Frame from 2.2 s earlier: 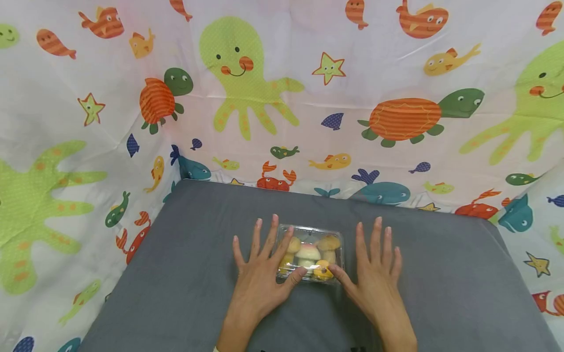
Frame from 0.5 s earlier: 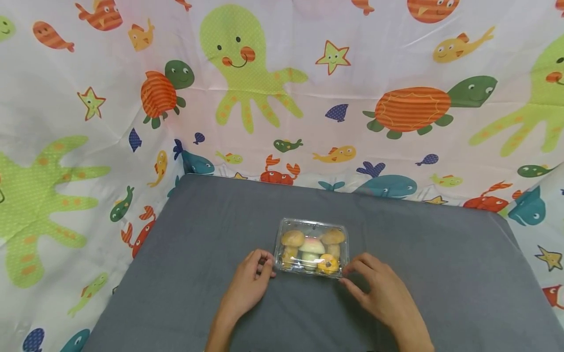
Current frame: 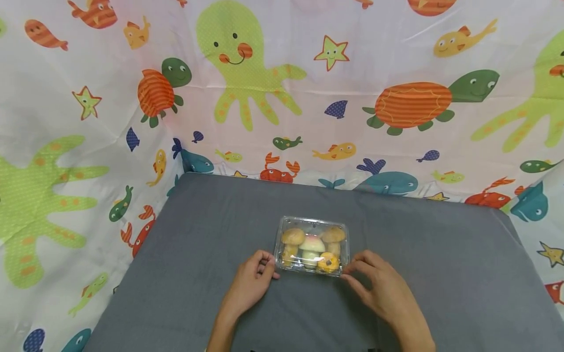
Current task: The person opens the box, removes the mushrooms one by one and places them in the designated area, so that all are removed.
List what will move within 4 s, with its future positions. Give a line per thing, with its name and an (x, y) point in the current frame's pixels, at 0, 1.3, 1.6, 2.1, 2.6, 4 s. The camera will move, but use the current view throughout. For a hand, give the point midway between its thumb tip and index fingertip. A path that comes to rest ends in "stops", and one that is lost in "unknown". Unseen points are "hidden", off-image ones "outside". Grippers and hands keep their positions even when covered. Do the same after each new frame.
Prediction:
right hand: (343, 275) (346, 270) (348, 264) (355, 248) (362, 222) (358, 196)

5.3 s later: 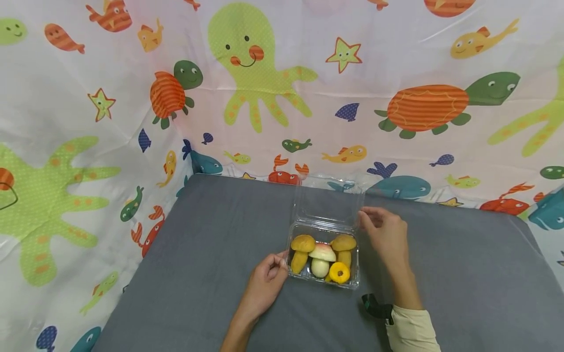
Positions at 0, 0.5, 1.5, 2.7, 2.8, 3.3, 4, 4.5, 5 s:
right hand: (362, 211) (362, 213) (359, 219) (359, 226) (358, 229) (350, 238) (348, 248) stops

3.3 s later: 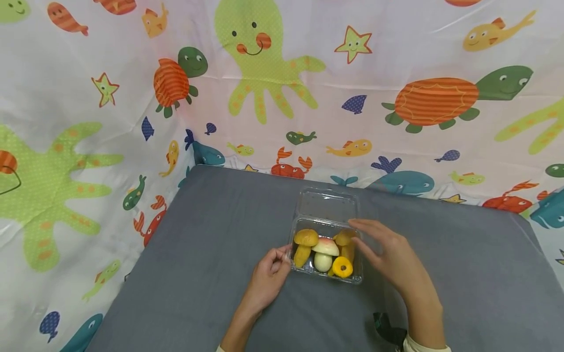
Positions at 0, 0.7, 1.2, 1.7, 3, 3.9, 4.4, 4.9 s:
tan toy mushroom: (346, 244) (346, 244) (347, 246) (345, 245) (361, 239) (378, 235) (375, 238) (373, 243)
right hand: (354, 233) (352, 242) (353, 243) (350, 242) (366, 228) (384, 222) (379, 226) (379, 230)

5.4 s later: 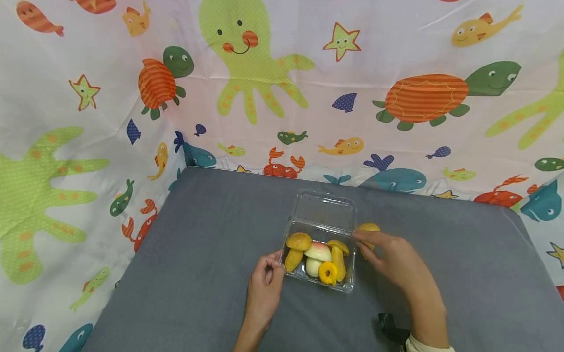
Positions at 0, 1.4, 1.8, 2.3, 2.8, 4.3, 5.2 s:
small yellow toy chanterelle: (328, 273) (328, 273) (328, 273) (329, 267) (326, 267) (339, 255) (377, 240)
right hand: (357, 239) (346, 256) (347, 266) (339, 273) (338, 274) (350, 258) (384, 236)

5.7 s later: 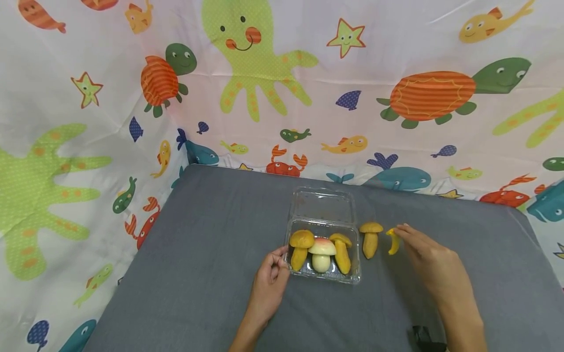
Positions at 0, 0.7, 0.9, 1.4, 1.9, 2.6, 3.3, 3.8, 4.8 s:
right hand: (400, 237) (397, 236) (396, 235) (394, 235) (395, 235) (398, 233) (384, 224) (351, 223) (302, 243)

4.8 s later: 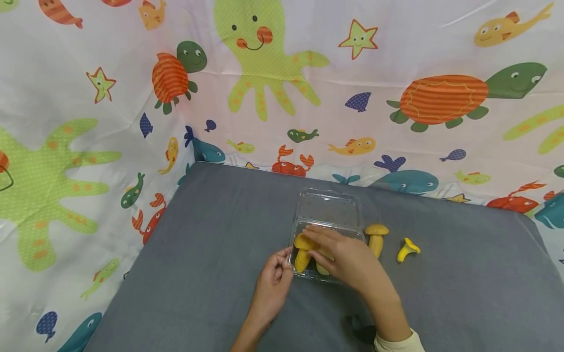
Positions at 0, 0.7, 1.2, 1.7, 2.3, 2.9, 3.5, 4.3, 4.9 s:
tan toy mushroom with thick stem: (304, 249) (303, 250) (305, 251) (307, 251) (323, 242) (348, 234) (377, 233) (417, 238) (435, 254)
right hand: (308, 244) (307, 245) (308, 242) (312, 238) (327, 230) (354, 222) (384, 221) (425, 227) (440, 243)

